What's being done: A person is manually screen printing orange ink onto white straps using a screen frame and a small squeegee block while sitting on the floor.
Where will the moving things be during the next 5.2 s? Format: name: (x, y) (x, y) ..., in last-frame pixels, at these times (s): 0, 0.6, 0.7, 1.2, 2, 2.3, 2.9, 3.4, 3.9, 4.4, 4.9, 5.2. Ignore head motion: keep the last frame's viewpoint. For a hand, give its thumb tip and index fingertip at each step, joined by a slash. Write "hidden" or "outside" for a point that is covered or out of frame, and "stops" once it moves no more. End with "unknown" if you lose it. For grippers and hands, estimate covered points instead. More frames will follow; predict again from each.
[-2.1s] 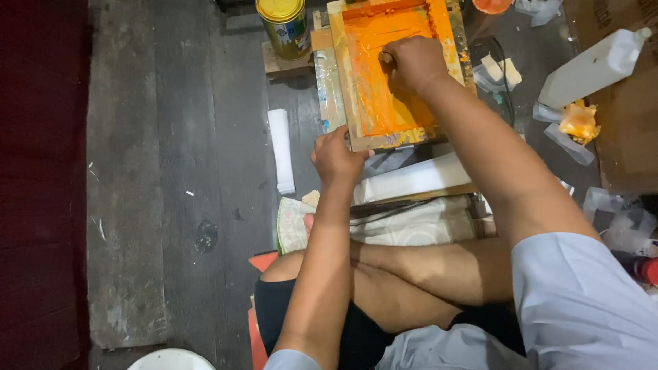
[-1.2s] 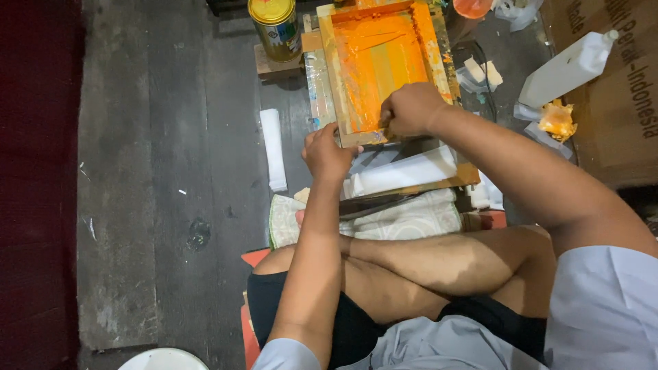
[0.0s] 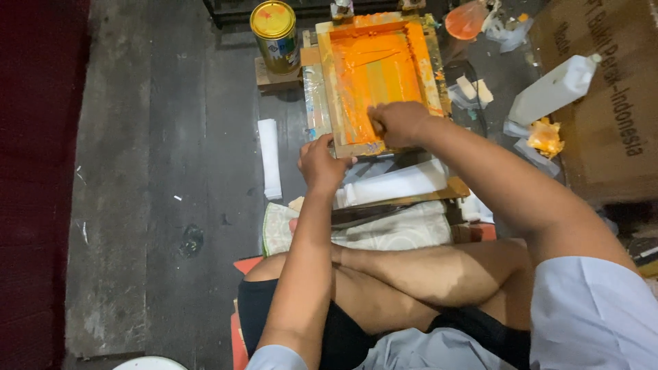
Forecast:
wooden squeegee block: (379, 125) (367, 96) (366, 79) (370, 100) (374, 110) (367, 73) (367, 103) (375, 127) (362, 75) (373, 116) (373, 88) (361, 76)
right hand: (389, 137)/(385, 134) (372, 105)/(373, 104) (371, 90)/(372, 80) (371, 105)/(373, 82) (384, 116)/(386, 113) (377, 79)/(374, 76) (371, 107)/(375, 100) (382, 131)/(385, 126) (365, 74)/(366, 71) (384, 130)/(382, 125) (384, 92)/(381, 87) (362, 73)/(366, 73)

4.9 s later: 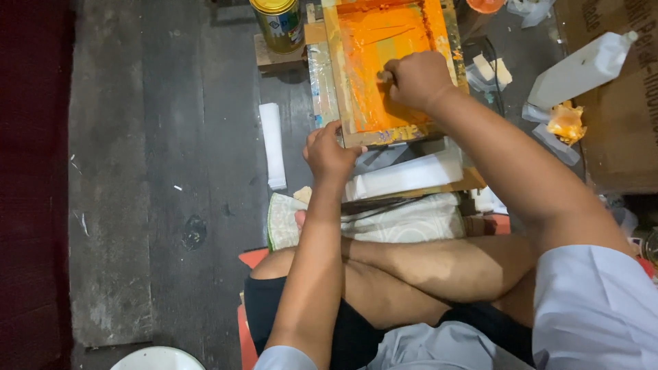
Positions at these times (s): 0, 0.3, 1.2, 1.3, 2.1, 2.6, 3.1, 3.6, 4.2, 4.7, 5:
wooden squeegee block: (387, 76) (374, 63) (389, 116) (386, 100) (377, 100) (378, 81) (370, 68) (388, 123) (367, 56) (416, 126) (466, 118)
right hand: (398, 81)/(395, 75) (375, 60)/(379, 60) (395, 124)/(395, 119) (390, 104)/(394, 106) (388, 121)/(386, 109) (382, 89)/(388, 83) (383, 81)/(378, 65) (400, 131)/(397, 126) (368, 55)/(367, 46) (431, 137)/(413, 115) (475, 131)/(464, 104)

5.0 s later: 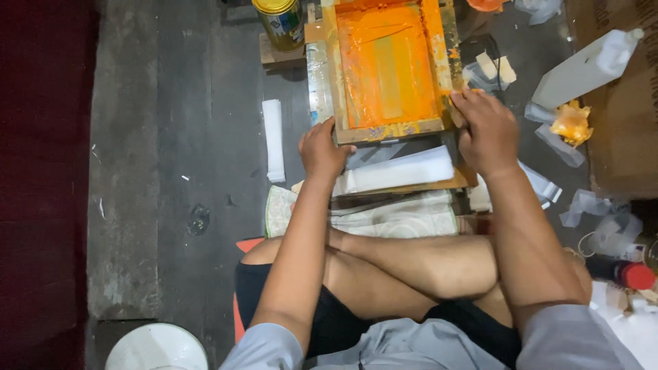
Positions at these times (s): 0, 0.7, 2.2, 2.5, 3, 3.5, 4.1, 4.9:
wooden squeegee block: (455, 109) (462, 118) (500, 91) (492, 94) (471, 113) (476, 107) (516, 104) (516, 104)
wooden screen frame with orange ink: (389, 62) (406, 66) (423, 63) (419, 66) (410, 75) stops
translucent white strap: hidden hidden (425, 162) (425, 161) (407, 152) (400, 138) (440, 151) (399, 130)
left hand: (354, 150)/(333, 119) (358, 146)/(341, 123) (394, 158)/(400, 157) (400, 163)/(398, 156) (354, 147)/(348, 139) (344, 142)/(338, 136) (383, 149)/(373, 144) (344, 136)/(334, 132)
right hand: (465, 123)/(453, 94) (442, 141)/(433, 103) (450, 114)/(467, 88) (449, 120)/(465, 89) (450, 125)/(451, 96) (429, 151)/(434, 98) (405, 140)/(392, 124) (441, 117)/(423, 105)

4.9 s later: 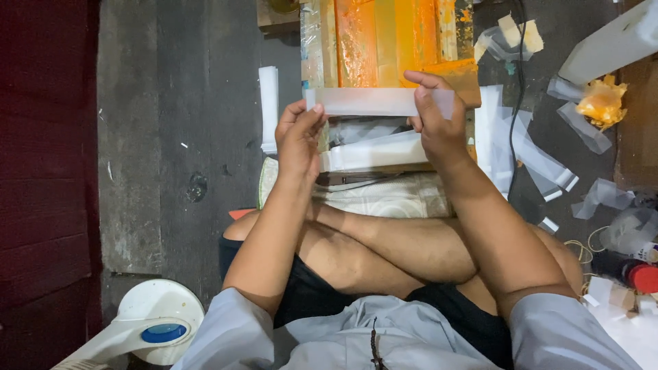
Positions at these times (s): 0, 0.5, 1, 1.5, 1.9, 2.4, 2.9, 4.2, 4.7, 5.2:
translucent white strap: (378, 102) (371, 93) (369, 90) (339, 124) (338, 125) (373, 103) (391, 97) (308, 89) (205, 78) (240, 70)
left hand: (319, 108)/(310, 104) (308, 109)/(303, 100) (313, 107)/(313, 93) (377, 123)/(369, 93) (372, 117)/(367, 121) (347, 108)/(370, 115) (340, 107)/(358, 117) (251, 136)/(259, 124) (191, 136)/(196, 128) (238, 111)/(246, 109)
right hand: (422, 87)/(408, 72) (434, 82)/(420, 66) (434, 83)/(419, 68) (393, 108)/(378, 89) (395, 109)/(382, 90) (436, 89)/(425, 72) (455, 84)/(448, 67) (357, 49)/(357, 43) unknown

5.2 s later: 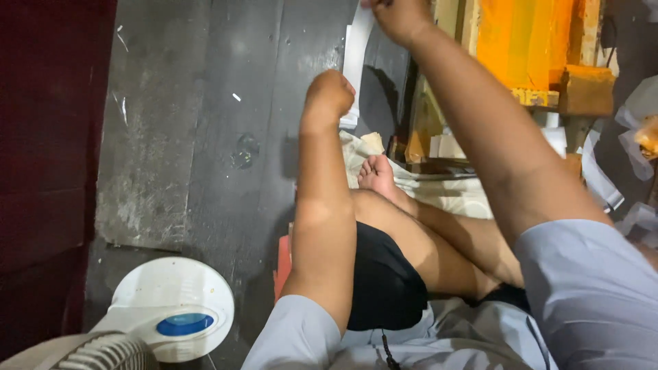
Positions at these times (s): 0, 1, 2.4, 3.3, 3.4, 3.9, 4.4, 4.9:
translucent white strap: (356, 51) (359, 68) (369, 53) (391, 102) stops
stack of white straps: (452, 146) (452, 146) (452, 146) (452, 146) (482, 142) (485, 154) (501, 168) (534, 180)
left hand: (340, 99)/(349, 98) (372, 117)/(364, 90) (391, 112)/(362, 80) (489, 195)/(495, 153) (486, 197)/(491, 152) (475, 187)/(483, 155) (480, 187)/(488, 163) (480, 185)/(494, 160)
right hand: (374, 6)/(366, 8) (364, 56)/(354, 27) (367, 46)/(366, 15) (584, 192)/(606, 159) (571, 194)/(596, 153) (555, 197)/(556, 164) (551, 190)/(554, 164) (550, 189)/(554, 165)

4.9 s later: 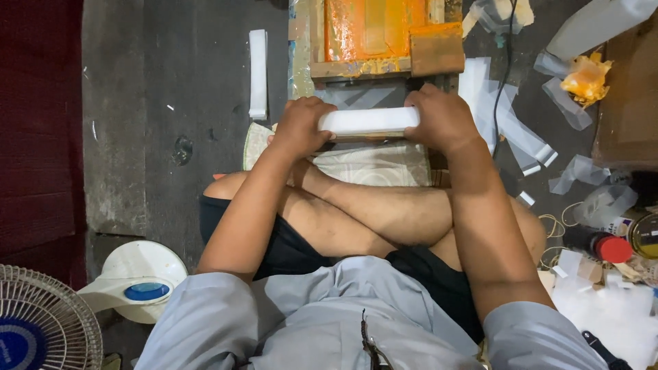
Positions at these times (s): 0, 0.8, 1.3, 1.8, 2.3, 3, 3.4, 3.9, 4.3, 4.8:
stack of white straps: (369, 120) (374, 120) (405, 124) stops
translucent white strap: hidden (371, 117) (371, 102) (374, 99) (405, 103) (404, 89) (402, 91) (397, 97) (397, 103) (360, 118)
left hand: (329, 135)/(336, 110) (335, 135)/(335, 110) (334, 125)/(331, 101) (334, 123)/(336, 101) (402, 108)/(400, 115) (349, 115)/(354, 123) (352, 124)/(365, 129) (348, 135)/(355, 117) (342, 139)/(345, 134) (331, 149)/(332, 140)
right hand: (406, 129)/(410, 105) (415, 128)/(411, 105) (419, 112)/(417, 89) (426, 95)/(427, 85) (418, 102)/(414, 92) (458, 71)/(459, 58) (455, 72)/(456, 60) (453, 73)/(454, 66) (449, 75)/(454, 61) (427, 89)/(428, 47)

